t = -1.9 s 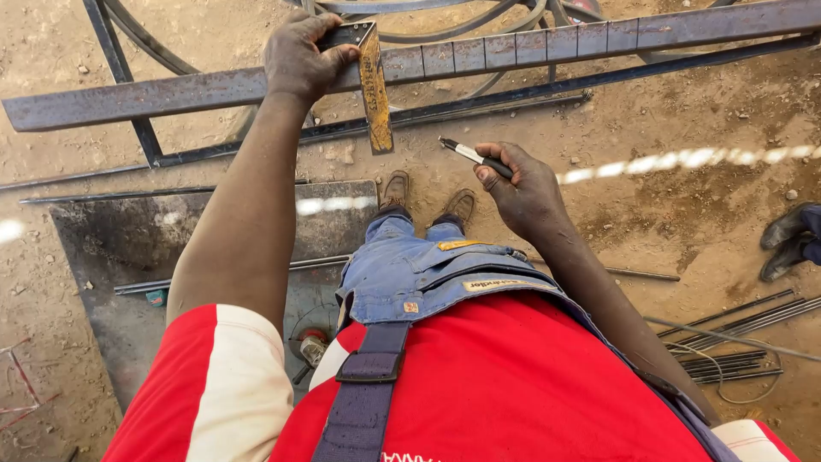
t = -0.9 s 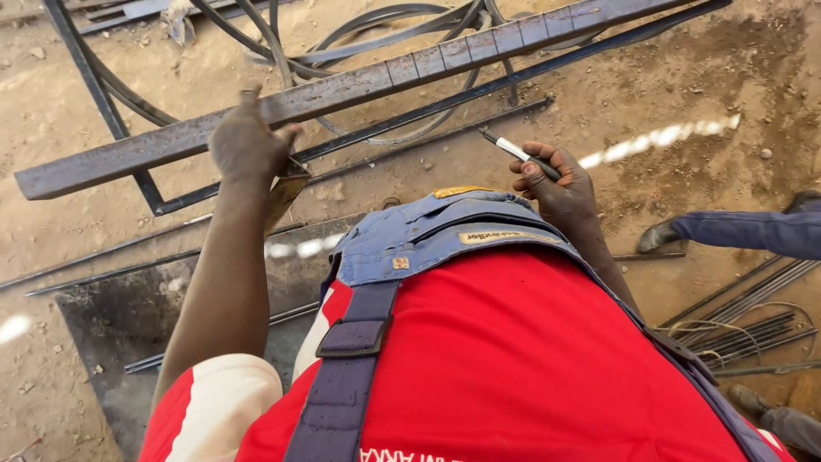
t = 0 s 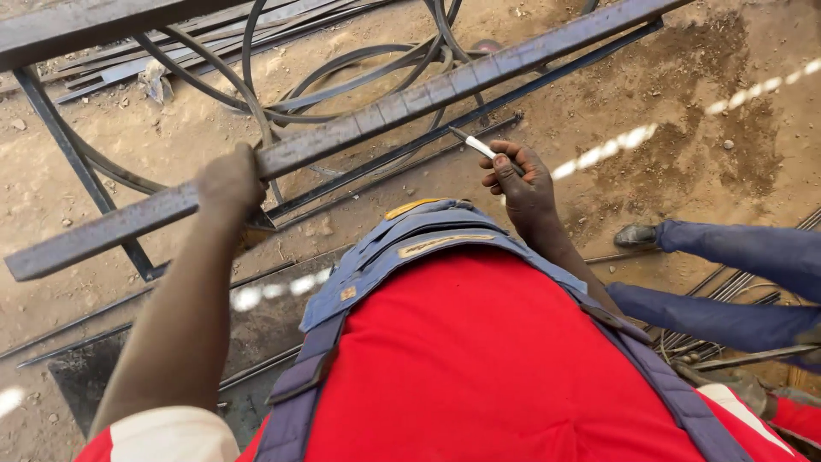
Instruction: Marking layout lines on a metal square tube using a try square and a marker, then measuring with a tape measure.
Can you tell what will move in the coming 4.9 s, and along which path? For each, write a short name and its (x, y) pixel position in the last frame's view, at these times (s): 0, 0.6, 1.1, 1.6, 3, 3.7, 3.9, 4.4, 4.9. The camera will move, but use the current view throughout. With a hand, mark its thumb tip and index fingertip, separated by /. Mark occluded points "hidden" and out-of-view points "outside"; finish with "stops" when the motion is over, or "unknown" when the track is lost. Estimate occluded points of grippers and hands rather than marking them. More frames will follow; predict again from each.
metal square tube with marked lines: (395, 110) (456, 74) (458, 81) (456, 81) (457, 79) (459, 78) (459, 77) (461, 75) (442, 69)
try square with yellow blade: (258, 226) (277, 209) (289, 220) (291, 221) (295, 223) (298, 221) (301, 221) (301, 222) (231, 182)
black and white marker: (482, 149) (600, 80) (597, 65) (595, 66) (515, 86) (468, 98) (457, 97) (434, 105) (502, 118)
left hand: (261, 185)/(248, 168) (270, 157)/(254, 169) (265, 163)/(252, 166) (265, 165)/(249, 165) (264, 170)/(253, 166) (259, 163)/(252, 165) (262, 162)/(254, 163) (266, 162)/(258, 164) (252, 171)/(246, 162)
right hand: (498, 155)/(495, 147) (607, 94)/(610, 81) (611, 74)/(603, 65) (604, 82)/(604, 68) (530, 98)/(522, 83) (481, 105)/(475, 92) (471, 105)/(464, 91) (447, 113)/(439, 100) (515, 128)/(514, 111)

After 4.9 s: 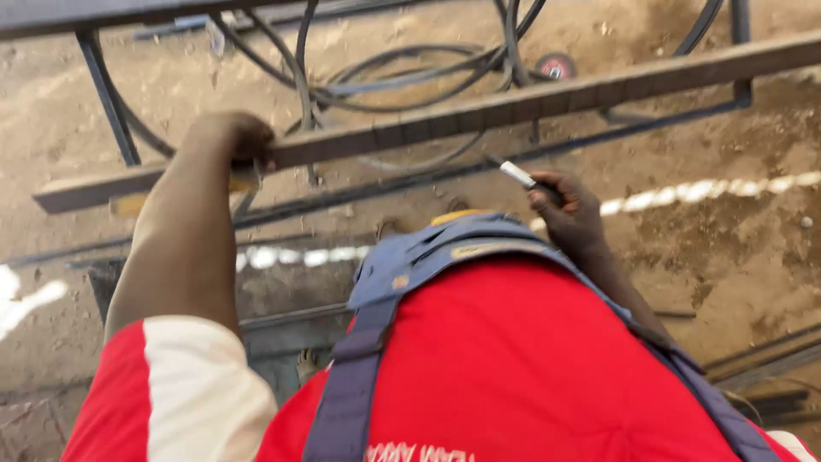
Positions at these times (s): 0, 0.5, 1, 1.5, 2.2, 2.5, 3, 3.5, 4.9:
metal square tube with marked lines: (468, 118) (451, 105) (431, 92) (432, 97) (426, 99) (418, 98) (414, 93) (405, 105) (465, 117)
try square with yellow blade: (240, 180) (241, 196) (223, 168) (246, 191) (284, 193) (276, 193) (253, 165) (263, 191) (641, 3)
black and white marker: (523, 178) (512, 226) (495, 231) (524, 220) (682, 151) (692, 169) (682, 202) (668, 193) (695, 96)
left hand: (261, 174)/(261, 160) (278, 171)/(271, 140) (257, 153)/(261, 149) (277, 160)/(267, 151) (280, 136)/(264, 145) (279, 142)/(276, 136) (264, 140)/(267, 144) (275, 131)/(272, 137) outside
right hand: (534, 194)/(538, 175) (517, 241)/(527, 229) (497, 253)/(504, 235) (528, 240)/(535, 221) (675, 179)/(682, 163) (675, 201)/(681, 179) (662, 233)/(675, 211) (671, 202)/(655, 192) (666, 87)/(680, 92)

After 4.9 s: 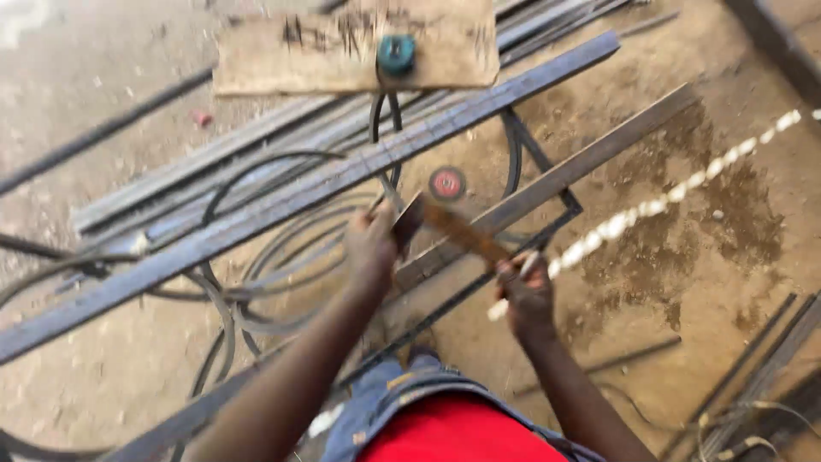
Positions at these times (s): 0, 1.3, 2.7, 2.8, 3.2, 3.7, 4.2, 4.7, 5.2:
metal square tube with marked lines: (378, 293) (378, 293) (369, 283) (367, 285) (371, 283) (374, 280) (376, 275) (378, 276) (369, 288)
black and white marker: (527, 266) (497, 240) (487, 289) (483, 290) (465, 304) (429, 326) (399, 353) (377, 374) (335, 399)
teal tape measure: (396, 53) (222, 444) (271, 429) (275, 435) (266, 430) (259, 445) (255, 433) (252, 431) (239, 450)
left hand: (394, 203)/(389, 216) (258, 438)/(207, 425) (288, 438)/(245, 390) (293, 439)/(247, 393) (295, 428)/(244, 389) (265, 406)/(227, 397) (285, 426)/(240, 390) (284, 424)/(240, 389) (270, 450)/(235, 399)
right hand: (502, 265)/(515, 266) (488, 248)/(487, 252) (492, 301)/(481, 297) (493, 297)/(486, 293) (472, 304)/(473, 305) (440, 326)/(435, 322) (415, 348)/(406, 348) (397, 367)/(387, 367) (354, 390)/(344, 391)

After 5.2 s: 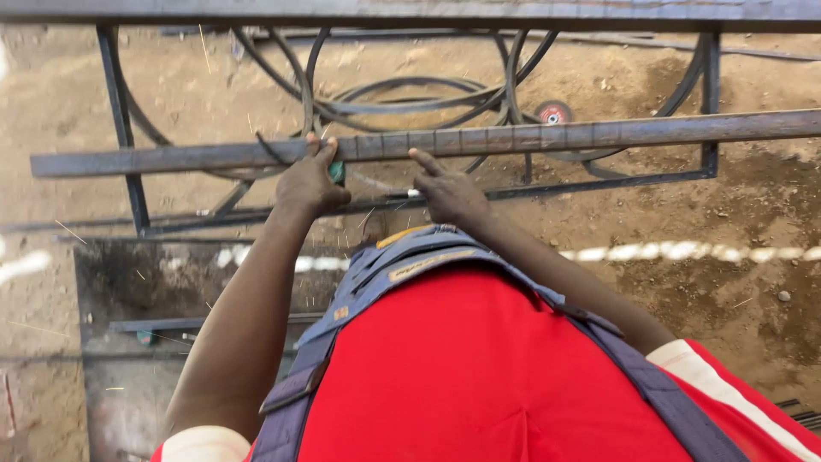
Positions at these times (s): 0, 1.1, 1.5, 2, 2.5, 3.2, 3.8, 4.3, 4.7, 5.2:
metal square tube with marked lines: (462, 141) (458, 140) (473, 142) (466, 156) (457, 153) (452, 160) (443, 168) stops
try square with yellow blade: hidden hidden hidden hidden hidden hidden hidden hidden outside (642, 1)
black and white marker: (410, 194) (364, 182) (442, 126) (437, 152) (435, 133) (432, 158) (460, 180) (610, 237) (649, 293) (683, 238)
teal tape measure: (335, 171) (231, 165) (237, 153) (239, 184) (238, 165) (246, 177) (263, 197) (467, 160) outside hidden
left hand: (348, 195)/(334, 143) (252, 179)/(231, 159) (245, 172)/(239, 148) (251, 189)/(226, 159) (255, 178)/(231, 153) (268, 185)/(227, 166) (286, 203)/(230, 181) (495, 188)/(461, 147) outside unknown
right hand: (430, 196)/(421, 192) (373, 195)/(359, 185) (439, 151)/(442, 132) (422, 160)/(435, 149) (428, 149)/(437, 143) (431, 166)/(438, 148) (450, 191)/(448, 174) (585, 241)/(588, 234) (623, 287)/(628, 283) (658, 233)/(665, 229)

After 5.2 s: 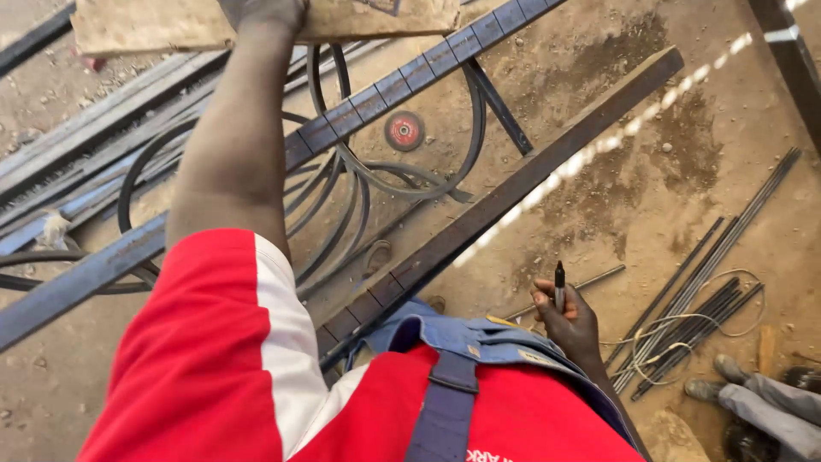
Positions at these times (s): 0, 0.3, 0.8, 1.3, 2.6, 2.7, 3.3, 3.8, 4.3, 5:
metal square tube with marked lines: (327, 338) (327, 338) (327, 338) (328, 358) (301, 344) (304, 346) (301, 345) (319, 354) (325, 370) (333, 370)
try square with yellow blade: (388, 113) (411, 180) (448, 284) (429, 326) (394, 265) (393, 264) (383, 255) (412, 296) (426, 320) (438, 283)
black and white marker: (559, 289) (564, 285) (601, 286) (618, 316) (620, 295) (616, 294) (573, 308) (556, 302) (549, 296) (538, 298)
right hand: (537, 297)/(541, 284) (544, 295)/(545, 284) (586, 302)/(578, 293) (606, 334)/(597, 327) (609, 310)/(603, 302) (603, 307)/(596, 297) (562, 323)/(556, 314) (546, 317)/(538, 309) (559, 300)/(537, 301) (547, 307)/(532, 301)

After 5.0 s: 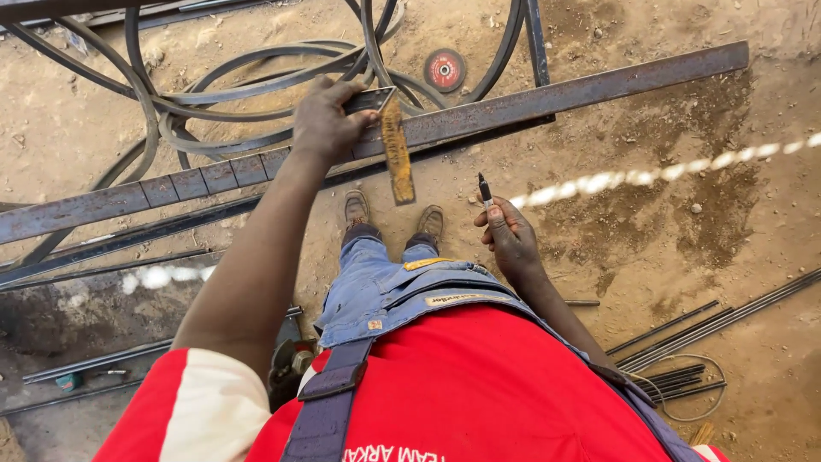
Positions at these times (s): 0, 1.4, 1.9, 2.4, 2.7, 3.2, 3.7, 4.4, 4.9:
try square with yellow blade: (393, 132) (402, 139) (402, 139) (401, 141) (360, 148) (375, 147) stops
black and white marker: (488, 200) (477, 158) (441, 128) (470, 172) (470, 175) (460, 181) (437, 160) (424, 143) (411, 158)
left hand: (378, 117)/(364, 87) (383, 121)/(369, 95) (382, 122)/(369, 94) (381, 124)/(368, 96) (339, 133)/(324, 103) (355, 129)/(339, 101) stops
right hand: (491, 210)/(480, 203) (466, 163)/(468, 143) (436, 133)/(432, 122) (467, 173)/(462, 164) (467, 178)/(463, 165) (458, 186)/(453, 172) (432, 169)/(432, 157) (423, 155)/(421, 134) (411, 167)/(409, 159)

